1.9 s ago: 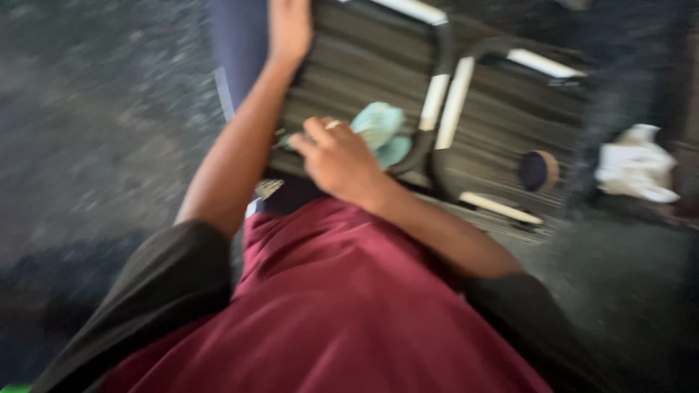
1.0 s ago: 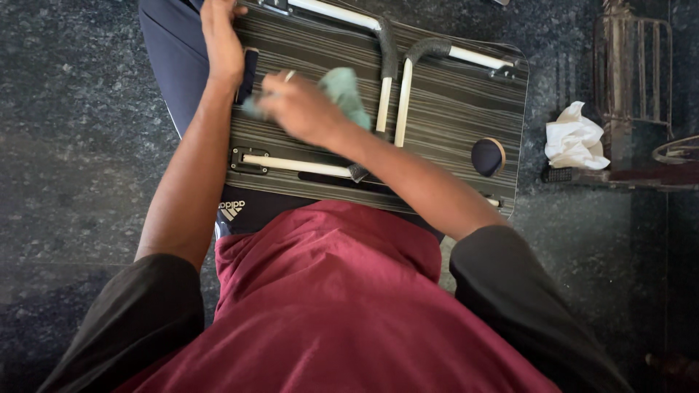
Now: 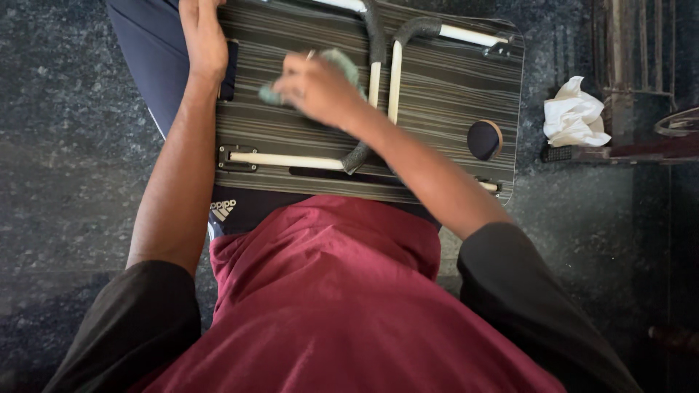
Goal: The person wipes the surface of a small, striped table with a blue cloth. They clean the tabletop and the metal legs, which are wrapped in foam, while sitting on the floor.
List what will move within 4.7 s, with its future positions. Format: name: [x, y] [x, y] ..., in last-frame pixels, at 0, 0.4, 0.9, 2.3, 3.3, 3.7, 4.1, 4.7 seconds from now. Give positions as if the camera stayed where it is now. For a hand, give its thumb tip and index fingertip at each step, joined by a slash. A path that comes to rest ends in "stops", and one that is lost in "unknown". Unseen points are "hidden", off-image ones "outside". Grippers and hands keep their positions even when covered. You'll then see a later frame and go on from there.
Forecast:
light blue cloth: [328, 72] [323, 82] [342, 59] [320, 23] [306, 129] [429, 93] [452, 78] [423, 98]
left hand: outside outside/[220, 7] [217, 3]/[221, 8] [222, 37]/[216, 2] [229, 48]/[218, 6] [307, 108]/[304, 84] [367, 168]/[354, 145] [365, 168]/[355, 146]
right hand: [287, 84]/[283, 82] [289, 88]/[285, 90] [303, 57]/[298, 48] [312, 47]/[303, 22] [310, 137]/[301, 122] [426, 103]/[423, 82] [446, 92]/[449, 76] [428, 113]/[435, 92]

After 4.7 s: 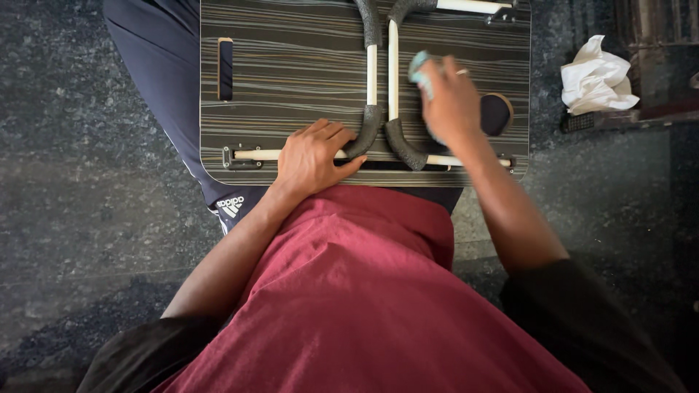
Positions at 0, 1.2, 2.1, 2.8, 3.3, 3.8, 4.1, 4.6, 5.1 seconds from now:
light blue cloth: [423, 74] [448, 55] [448, 61] [438, 67] [441, 57] [520, 117] [518, 131] [540, 115] [555, 144]
striped folding lap table: [366, 79] [366, 79] [364, 82] [363, 77] [374, 71] [366, 95] [368, 96] [368, 89] [366, 91]
left hand: [362, 158]/[350, 136] [363, 145]/[349, 112] [362, 97]/[355, 56] [366, 152]/[346, 134] [160, 90]/[137, 89] [413, 129]/[386, 120] [473, 106]/[459, 110] [651, 169]/[616, 113] [352, 126]/[331, 91]
right hand: [430, 89]/[434, 66] [446, 56]/[445, 40] [442, 74]/[447, 46] [435, 75]/[438, 62] [440, 65]/[444, 50] [539, 85]/[548, 81] [528, 112]/[526, 108] [564, 102]/[557, 96] [552, 147]/[589, 124]

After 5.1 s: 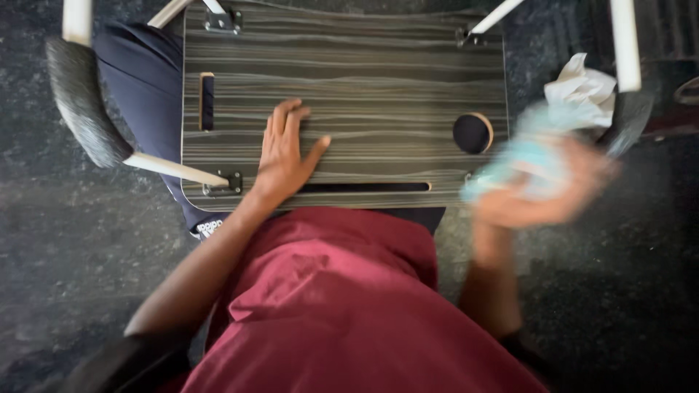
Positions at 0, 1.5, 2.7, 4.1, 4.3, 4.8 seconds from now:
light blue cloth: [524, 156] [304, 93] [349, 83] [395, 59] [299, 95] [400, 33]
left hand: [333, 140]/[311, 107] [301, 130]/[286, 109] [295, 124]/[284, 107] [289, 118]/[290, 115] [284, 115]/[287, 117] [285, 117]/[286, 120]
right hand: [522, 159]/[557, 136] [315, 108]/[307, 91] [360, 96]/[358, 83] [393, 77]/[395, 59] [311, 107]/[303, 94] [399, 48]/[402, 31]

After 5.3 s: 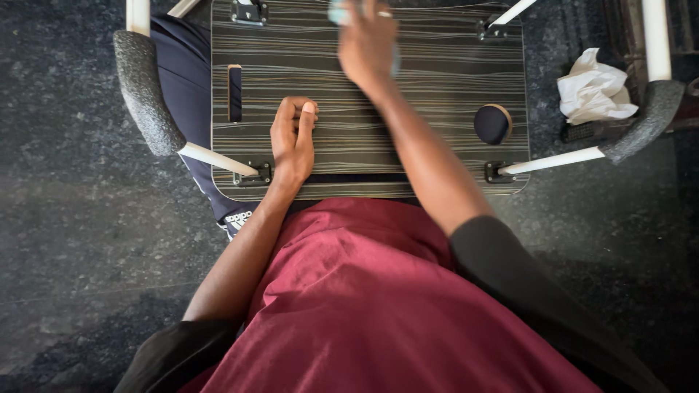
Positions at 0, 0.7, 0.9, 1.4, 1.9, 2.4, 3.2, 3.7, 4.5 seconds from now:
light blue cloth: [344, 15] [479, 42] [460, 39] [337, 31] [395, 51] [451, 69] [442, 50] [359, 94] [403, 66]
striped folding lap table: [369, 95] [371, 97] [372, 98] [378, 97] [382, 103] [377, 103] [379, 101] [379, 100] [381, 114]
right hand: [348, 27]/outside [456, 13]/outside [420, 11]/outside [295, 29]/[287, 8] unknown

